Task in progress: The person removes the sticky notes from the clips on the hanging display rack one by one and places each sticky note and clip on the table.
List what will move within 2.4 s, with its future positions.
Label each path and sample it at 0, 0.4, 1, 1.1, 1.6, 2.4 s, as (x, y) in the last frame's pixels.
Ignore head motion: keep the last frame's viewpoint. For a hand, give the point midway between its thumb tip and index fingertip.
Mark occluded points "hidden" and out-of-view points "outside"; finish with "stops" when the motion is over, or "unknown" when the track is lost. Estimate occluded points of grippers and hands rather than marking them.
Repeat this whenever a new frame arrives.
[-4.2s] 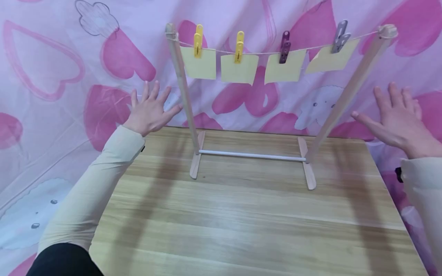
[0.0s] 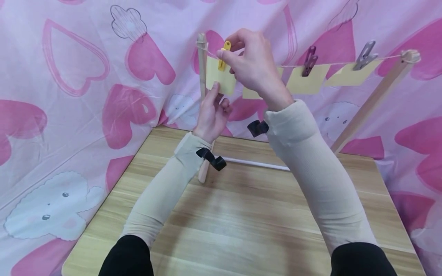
yellow clothespin: (224, 56) (225, 56) (225, 51) (224, 51) (227, 47) (249, 51)
left hand: (221, 80) (221, 82) (222, 85) (221, 85) (222, 87) (219, 90)
right hand: (221, 46) (221, 47) (221, 42) (221, 40) (227, 34) (250, 41)

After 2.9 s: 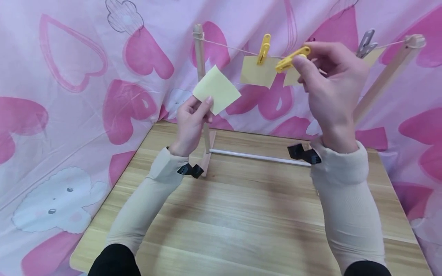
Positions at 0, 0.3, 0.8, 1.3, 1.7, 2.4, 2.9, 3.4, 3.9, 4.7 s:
yellow sticky note: (216, 90) (219, 101) (206, 119) (191, 141) (188, 162) (188, 180) (191, 180) stops
yellow clothespin: (292, 59) (321, 78) (365, 116) (369, 160) (362, 191) (356, 214) (353, 217) stops
left hand: (213, 96) (209, 108) (189, 126) (176, 144) (177, 163) (177, 179) (179, 182) (180, 184) (181, 186) (182, 179)
right hand: (303, 48) (329, 73) (369, 117) (372, 157) (363, 186) (357, 210) (354, 214) (353, 214) (354, 210) (362, 198)

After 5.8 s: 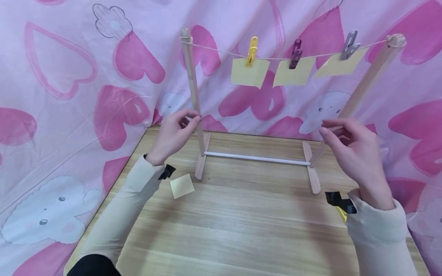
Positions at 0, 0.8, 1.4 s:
left hand: (200, 118) (223, 84) (238, 81)
right hand: (325, 127) (273, 69) (256, 44)

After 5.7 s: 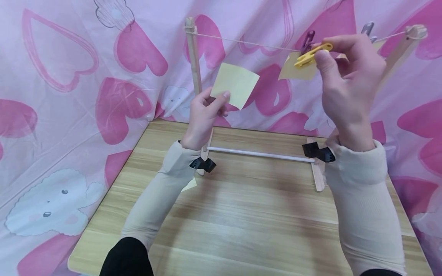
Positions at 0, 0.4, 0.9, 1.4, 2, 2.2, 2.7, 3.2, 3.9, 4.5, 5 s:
yellow sticky note: (234, 85) (231, 94) (228, 110) (215, 129) (214, 146) (215, 156) (216, 178) (216, 193) (217, 197) stops
yellow clothespin: (313, 55) (333, 73) (340, 95) (349, 108) (351, 132) (347, 142) (335, 173) (325, 208) (325, 215) stops
left hand: (229, 92) (225, 99) (221, 116) (209, 128) (207, 143) (208, 152) (209, 173) (211, 189) (214, 192) (215, 192) (215, 189)
right hand: (324, 42) (343, 62) (349, 86) (358, 101) (361, 126) (357, 136) (339, 168) (327, 200) (325, 209) (325, 210) (327, 206)

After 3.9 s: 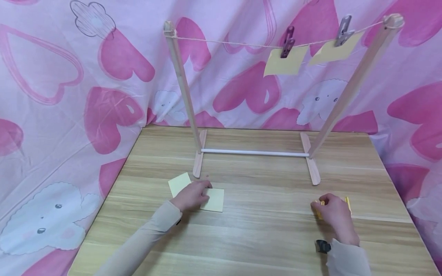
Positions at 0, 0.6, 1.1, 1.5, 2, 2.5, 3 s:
left hand: (209, 194) (210, 194) (211, 191) (210, 176) (212, 145) (213, 112) (226, 92)
right hand: (321, 203) (321, 204) (323, 199) (332, 186) (348, 149) (337, 117) (318, 71)

